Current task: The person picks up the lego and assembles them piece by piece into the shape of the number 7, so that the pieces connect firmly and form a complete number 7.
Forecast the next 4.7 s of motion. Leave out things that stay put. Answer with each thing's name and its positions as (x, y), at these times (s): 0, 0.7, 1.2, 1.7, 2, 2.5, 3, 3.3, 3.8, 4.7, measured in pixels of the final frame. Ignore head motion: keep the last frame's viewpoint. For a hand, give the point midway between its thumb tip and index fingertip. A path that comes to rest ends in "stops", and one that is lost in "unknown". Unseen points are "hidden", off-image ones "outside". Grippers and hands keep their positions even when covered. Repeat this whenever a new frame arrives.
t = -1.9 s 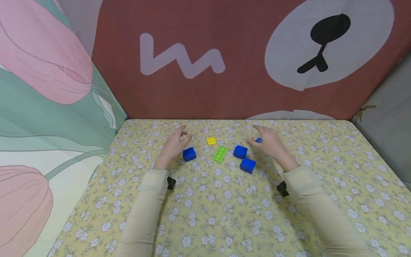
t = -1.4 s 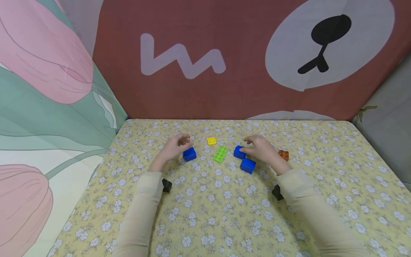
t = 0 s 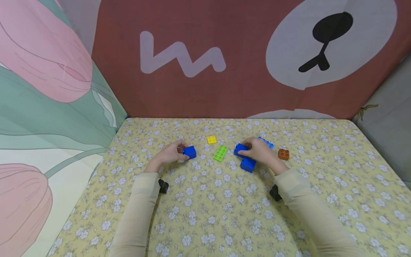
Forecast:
dark blue lego brick: (189, 152) (192, 147) (199, 143) (207, 139) (209, 139) (212, 141) (211, 144) (212, 147) (211, 150) (214, 151)
dark blue lego brick: (241, 150) (238, 145) (233, 144) (226, 147) (224, 148) (220, 150) (217, 154) (214, 157) stops
left hand: (190, 152) (194, 145) (200, 140) (209, 135) (212, 136) (215, 139) (214, 143) (214, 147) (214, 150) (217, 150)
right hand: (241, 148) (240, 142) (236, 142) (230, 144) (227, 145) (224, 148) (221, 154) (219, 156) stops

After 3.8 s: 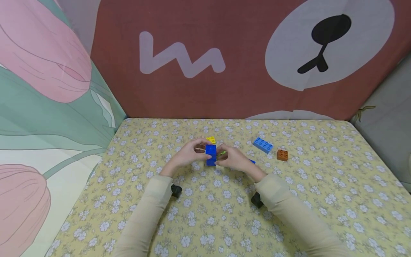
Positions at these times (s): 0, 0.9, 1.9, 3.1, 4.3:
right hand: (216, 158) (218, 158) (216, 155) (216, 154) (244, 160)

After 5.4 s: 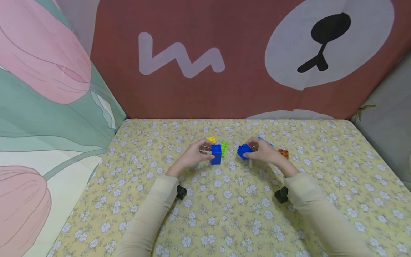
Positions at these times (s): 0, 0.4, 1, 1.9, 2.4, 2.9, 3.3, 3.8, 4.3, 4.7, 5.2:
dark blue lego brick: (216, 150) (217, 150) (222, 151) (226, 154) stops
dark blue lego brick: (216, 160) (216, 160) (221, 161) (225, 162) stops
dark blue lego brick: (245, 152) (241, 142) (233, 138) (226, 143) stops
left hand: (217, 151) (217, 150) (222, 151) (227, 152) unknown
right hand: (246, 151) (244, 141) (235, 135) (230, 142) (230, 143) stops

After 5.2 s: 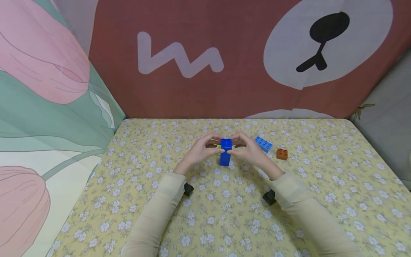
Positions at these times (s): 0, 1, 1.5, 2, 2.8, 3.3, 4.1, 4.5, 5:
dark blue lego brick: (225, 155) (226, 154) (225, 155) (228, 152) (239, 149) stops
dark blue lego brick: (224, 162) (224, 162) (225, 162) (226, 160) (237, 156) stops
dark blue lego brick: (226, 144) (226, 144) (226, 144) (230, 143) (242, 139) stops
right hand: (230, 145) (230, 145) (229, 144) (232, 144) (245, 139) stops

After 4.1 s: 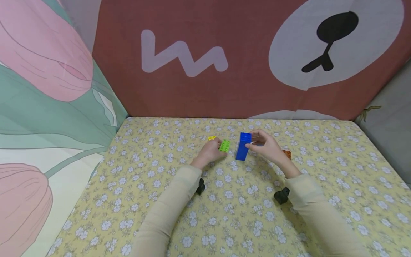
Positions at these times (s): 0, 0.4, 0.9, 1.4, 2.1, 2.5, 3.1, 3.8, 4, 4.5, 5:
lime green lego plate: (225, 146) (226, 147) (227, 147) (224, 133) (234, 132) (238, 134) (241, 134) stops
left hand: (227, 148) (226, 150) (226, 148) (223, 135) (232, 134) (236, 136) (239, 134) stops
right hand: (249, 139) (249, 139) (249, 139) (249, 138) (249, 131) stops

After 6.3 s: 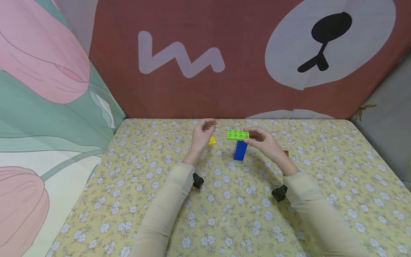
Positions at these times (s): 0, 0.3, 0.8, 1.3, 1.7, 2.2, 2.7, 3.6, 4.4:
small yellow lego plate: (212, 141) (212, 141) (211, 140) (210, 140) (211, 141) (209, 135) (212, 132) (218, 134) (216, 135)
left hand: (217, 123) (213, 131) (212, 137) (213, 139) (213, 141) (212, 137) (215, 133) (221, 135) (221, 135)

